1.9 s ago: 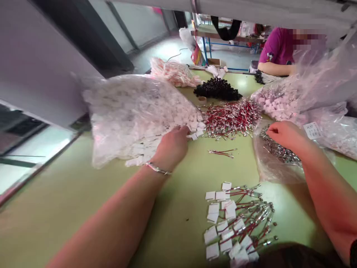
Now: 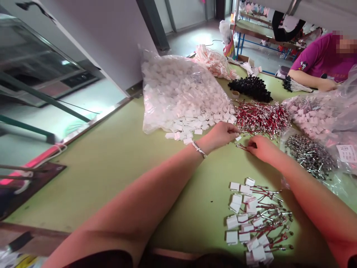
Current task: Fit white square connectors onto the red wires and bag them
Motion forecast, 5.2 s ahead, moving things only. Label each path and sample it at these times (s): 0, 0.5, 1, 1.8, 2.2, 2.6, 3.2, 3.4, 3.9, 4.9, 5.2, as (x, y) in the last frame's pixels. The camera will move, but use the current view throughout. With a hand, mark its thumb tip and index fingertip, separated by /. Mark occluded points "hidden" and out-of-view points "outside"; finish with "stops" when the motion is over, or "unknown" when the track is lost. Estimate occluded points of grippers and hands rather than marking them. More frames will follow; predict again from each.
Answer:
white square connector: (238, 138) (250, 141) (250, 142) (258, 143) (250, 155) hidden hidden hidden hidden (248, 163) (248, 163)
short red wire with metal ends: (243, 148) (257, 146) (256, 147) (261, 145) (261, 166) hidden hidden hidden hidden (266, 174) (266, 174)
short red wire with metal ends: (252, 151) (252, 151) (252, 151) (252, 151) (252, 151) (264, 164) (264, 156) (267, 156) (268, 160) (269, 153) (269, 153)
small metal clip: hidden hidden hidden hidden hidden (288, 151) (280, 154) (268, 156) (267, 162) (262, 155) (262, 155)
left hand: (238, 136)/(240, 137) (249, 140)/(249, 140) (250, 140)/(250, 140) (258, 144)/(253, 144) (253, 159)/(251, 158) (262, 163)/(259, 166) (262, 158)/(259, 162) (262, 159)/(260, 164) (262, 163)/(257, 169) (252, 152)/(250, 155) (252, 148)/(251, 150)
right hand: (249, 149)/(251, 151) (258, 147)/(259, 152) (257, 150)/(260, 156) (253, 146)/(257, 154) (298, 148)/(299, 152) (288, 154)/(287, 157) (280, 154)/(276, 157) (268, 160)/(264, 162) (267, 163)/(268, 170) (287, 147)/(288, 151) (290, 147)/(288, 149)

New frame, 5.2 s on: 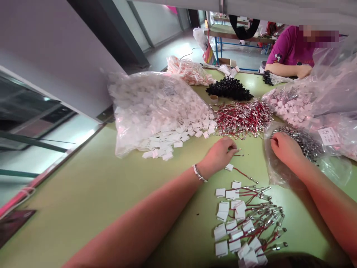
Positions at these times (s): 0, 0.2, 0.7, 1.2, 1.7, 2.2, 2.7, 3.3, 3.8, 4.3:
short red wire with metal ends: (235, 150) (238, 144) (246, 153) (247, 158) (249, 157) (248, 151) (258, 151) (255, 153) (251, 161) hidden
white square connector: hidden hidden hidden hidden hidden hidden (210, 133) (243, 154) (244, 162) (244, 201)
small metal clip: (272, 138) (269, 141) (251, 153) (250, 158) (252, 157) (246, 151) (252, 151) (250, 153) hidden hidden
left hand: (237, 149)/(236, 152) (237, 146)/(237, 148) (245, 155)/(245, 162) (247, 160)/(244, 166) (246, 157)/(246, 156) (239, 146)/(239, 141) (214, 135)/(212, 132) (244, 158)/(246, 152) (248, 167)/(250, 163) (249, 211)/(253, 204)
right hand: (276, 140)/(275, 142) (268, 143)/(268, 144) (255, 153)/(253, 157) (254, 159)/(252, 163) (256, 156)/(258, 162) (255, 155)/(249, 154) (258, 154)/(257, 158) (256, 155)/(251, 158) (251, 162)/(253, 169) (253, 155)/(255, 161)

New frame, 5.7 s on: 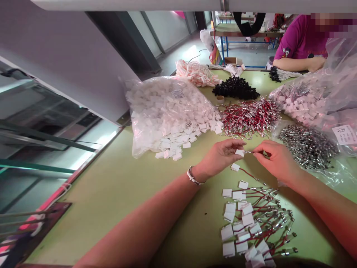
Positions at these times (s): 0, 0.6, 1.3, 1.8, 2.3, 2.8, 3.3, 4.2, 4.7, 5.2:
short red wire with metal ends: (254, 152) (252, 157) (248, 154) (243, 146) (246, 152) (248, 156) (249, 171) hidden hidden hidden
small metal clip: hidden hidden hidden (278, 141) (251, 151) (251, 155) (253, 171) hidden hidden hidden
bunch of red wires: (267, 115) (267, 115) (267, 115) (267, 115) (267, 115) (267, 115) (267, 115) (267, 115) (255, 112) (257, 109)
left hand: (243, 158)/(246, 146) (247, 161)/(247, 155) (250, 155)/(252, 151) (243, 148)/(246, 144) (248, 153)/(245, 163) (247, 157)/(244, 164) (246, 168)/(247, 173) (246, 166)/(246, 172) stops
right hand: (256, 153)/(254, 157) (255, 156)/(253, 160) (294, 150)/(295, 149) (279, 143)/(284, 152) (259, 154)/(254, 156) (257, 158)/(253, 163) (259, 172)/(259, 175) (256, 122)/(261, 107) (255, 117)/(262, 107) (261, 113)/(265, 103)

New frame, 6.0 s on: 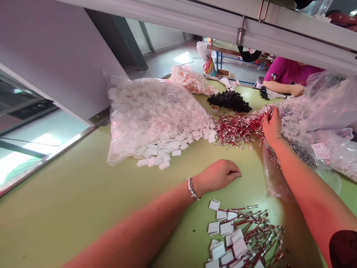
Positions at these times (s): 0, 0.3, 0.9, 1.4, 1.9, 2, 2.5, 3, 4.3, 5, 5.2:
bunch of red wires: (266, 115) (265, 112) (247, 158) (235, 150) stops
short red wire with metal ends: hidden hidden hidden hidden hidden hidden (230, 161) (239, 162) (242, 164) (250, 161) (248, 162)
small metal clip: hidden hidden hidden hidden hidden (269, 150) (263, 148) (264, 147) (247, 164) (246, 161) (245, 162)
left hand: (239, 175)/(239, 180) (240, 177)/(240, 181) (241, 166)/(243, 171) (243, 171)/(239, 168) (239, 167)/(237, 167) (241, 164)/(240, 167) (239, 154)/(237, 160) (241, 162)/(239, 171) (239, 166)/(244, 163) (208, 146)/(209, 143) (206, 147)/(209, 140)
right hand: (266, 116)/(269, 107) (265, 116)/(264, 103) (243, 153)/(237, 127) (266, 147)/(265, 148) (266, 149)/(266, 150) (269, 150)/(270, 154) (263, 152)/(262, 159) (266, 152)/(264, 153) (251, 168)/(250, 170) (252, 163)/(248, 164) (250, 163)/(249, 166)

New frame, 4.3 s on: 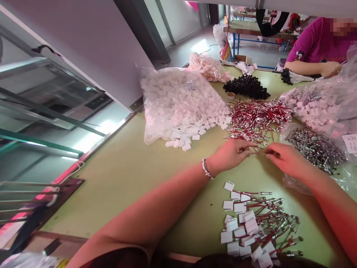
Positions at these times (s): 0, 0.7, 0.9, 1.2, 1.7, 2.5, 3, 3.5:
short red wire with metal ends: (257, 151) (265, 149) (263, 150) (264, 150) (265, 150) (263, 159) (260, 161) hidden
white square connector: hidden (223, 129) (223, 129) (231, 134) (252, 145) (254, 153) (257, 159) (246, 188)
left hand: (254, 153)/(259, 150) (223, 132)/(225, 130) (222, 132)/(224, 127) (220, 131)/(224, 130) (253, 146)/(252, 141) (256, 155)/(258, 152) (258, 159)/(257, 157) (243, 171)/(235, 175)
right hand: (267, 156)/(265, 157) (267, 151)/(263, 152) (266, 151)/(264, 154) (268, 150)/(265, 154) (266, 150)/(266, 158) (264, 159)/(266, 164) (258, 164)/(262, 172) (272, 132)/(276, 137)

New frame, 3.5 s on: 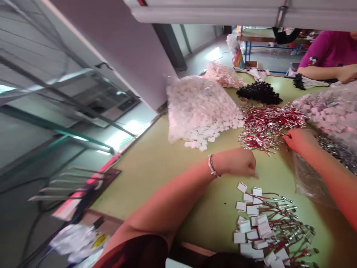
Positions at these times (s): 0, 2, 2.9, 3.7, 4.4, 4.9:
handful of white square connectors: hidden (217, 125) (209, 146) stops
short red wire with metal ends: hidden hidden hidden (268, 159) (271, 159) (281, 156)
small metal clip: hidden hidden (300, 155) (272, 159) (281, 160) (278, 155)
left hand: (254, 173)/(247, 176) (225, 110)/(218, 111) unknown
right hand: (283, 137)/(287, 142) (297, 152)/(294, 146) (303, 157)/(303, 159) (276, 163)/(274, 164) (284, 161)/(284, 165) (279, 162)/(272, 159)

